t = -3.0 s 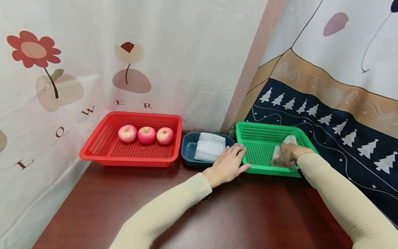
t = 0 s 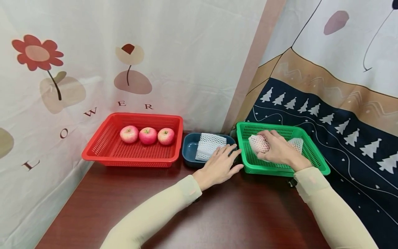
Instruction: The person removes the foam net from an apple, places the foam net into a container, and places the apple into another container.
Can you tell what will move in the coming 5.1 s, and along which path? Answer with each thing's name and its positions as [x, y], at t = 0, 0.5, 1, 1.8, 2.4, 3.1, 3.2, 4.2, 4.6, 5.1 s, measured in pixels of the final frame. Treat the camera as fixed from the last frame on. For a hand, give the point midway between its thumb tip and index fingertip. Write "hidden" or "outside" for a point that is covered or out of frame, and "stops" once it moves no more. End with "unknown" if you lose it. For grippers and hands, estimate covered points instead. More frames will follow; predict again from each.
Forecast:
red-yellow apple: [261, 145] [255, 145] [247, 148] [226, 174] [214, 185] [212, 188] [213, 187] [212, 187] [212, 185] [211, 182]
white foam net: [259, 144] [252, 145] [245, 148] [224, 174] [212, 185] [210, 188] [211, 187] [210, 187] [210, 185] [209, 182]
left hand: [237, 158] [229, 159] [220, 163] [203, 170] [194, 174] [189, 178] [189, 178] [191, 186] [191, 183] [193, 180]
right hand: [253, 145] [247, 144] [240, 148] [218, 174] [207, 185] [205, 186] [204, 185] [203, 187] [203, 184] [203, 183]

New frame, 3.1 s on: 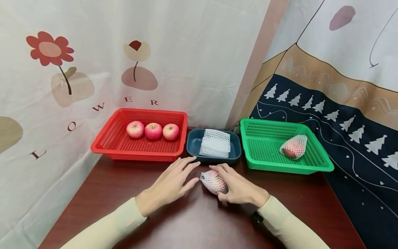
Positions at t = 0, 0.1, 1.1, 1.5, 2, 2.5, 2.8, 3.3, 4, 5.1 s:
red-yellow apple: [216, 182] [216, 181] [216, 182] [215, 180] [214, 177] [212, 178] [210, 177] [207, 176] [204, 172] [199, 170]
white foam net: [214, 182] [214, 181] [214, 182] [214, 180] [213, 177] [210, 177] [210, 177] [210, 177] [210, 173] [208, 171]
left hand: [193, 172] [193, 172] [195, 180] [195, 177] [197, 174] [201, 176] [202, 177] [202, 175] [201, 172] [196, 170]
right hand: [208, 180] [208, 179] [207, 181] [207, 178] [207, 177] [205, 178] [205, 176] [202, 174] [203, 170] [206, 171]

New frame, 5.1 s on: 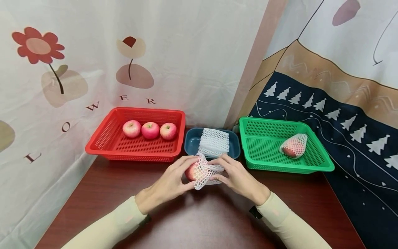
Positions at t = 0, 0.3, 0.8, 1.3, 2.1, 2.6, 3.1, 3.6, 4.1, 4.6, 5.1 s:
red-yellow apple: [197, 171] [195, 171] [195, 174] [194, 172] [194, 171] [197, 173] [196, 170] [196, 169] [193, 165] [187, 161] [182, 160]
white foam net: [206, 172] [207, 173] [207, 175] [206, 174] [205, 174] [208, 177] [207, 174] [208, 174] [212, 167] [216, 161] [217, 145]
left hand: [194, 172] [193, 172] [193, 176] [192, 173] [193, 173] [195, 176] [195, 173] [195, 171] [191, 166] [185, 161] [180, 160]
right hand: [204, 173] [206, 172] [205, 171] [204, 172] [203, 171] [202, 170] [205, 166] [203, 168] [210, 159] [215, 151] [220, 134]

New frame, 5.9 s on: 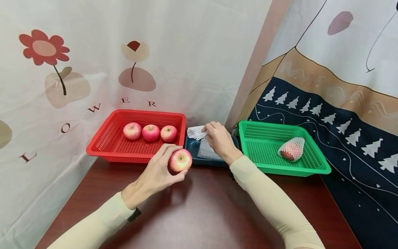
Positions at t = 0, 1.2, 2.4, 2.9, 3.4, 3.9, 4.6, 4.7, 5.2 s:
red-yellow apple: [180, 161] [178, 152] [173, 144] [164, 139] [153, 133] [140, 130] [134, 138] stops
white foam net: [198, 133] [202, 143] [208, 143] stops
left hand: [179, 161] [176, 152] [170, 142] [160, 137] [149, 132] [135, 129] [131, 135] [131, 136] [133, 138]
right hand: [199, 133] [185, 155] [198, 153] [209, 155] [219, 152] [228, 152] [237, 145] [237, 145] [241, 142]

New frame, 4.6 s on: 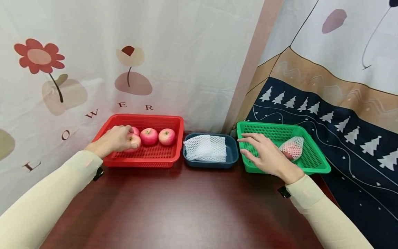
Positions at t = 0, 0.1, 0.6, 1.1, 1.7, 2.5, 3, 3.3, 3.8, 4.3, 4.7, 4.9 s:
left hand: [128, 139] [128, 141] [131, 142] [131, 147] [140, 137] [159, 135] [174, 140] [182, 143] [197, 145] [209, 150] [221, 153] [226, 153]
right hand: [235, 147] [235, 146] [239, 143] [244, 141] [247, 140] [251, 138] [254, 138] [257, 137] [263, 135] [270, 136] [272, 136] [276, 137]

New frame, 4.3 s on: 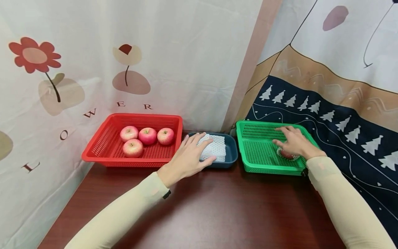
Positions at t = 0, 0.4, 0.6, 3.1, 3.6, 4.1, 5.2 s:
apple in white foam net: [289, 152] [289, 152] [289, 152] [282, 149] [280, 149] [279, 149] [257, 157]
left hand: [208, 150] [220, 153] [225, 153] unknown
right hand: [269, 135] [272, 135] [276, 136] [281, 151] [281, 150] [275, 145] [256, 143]

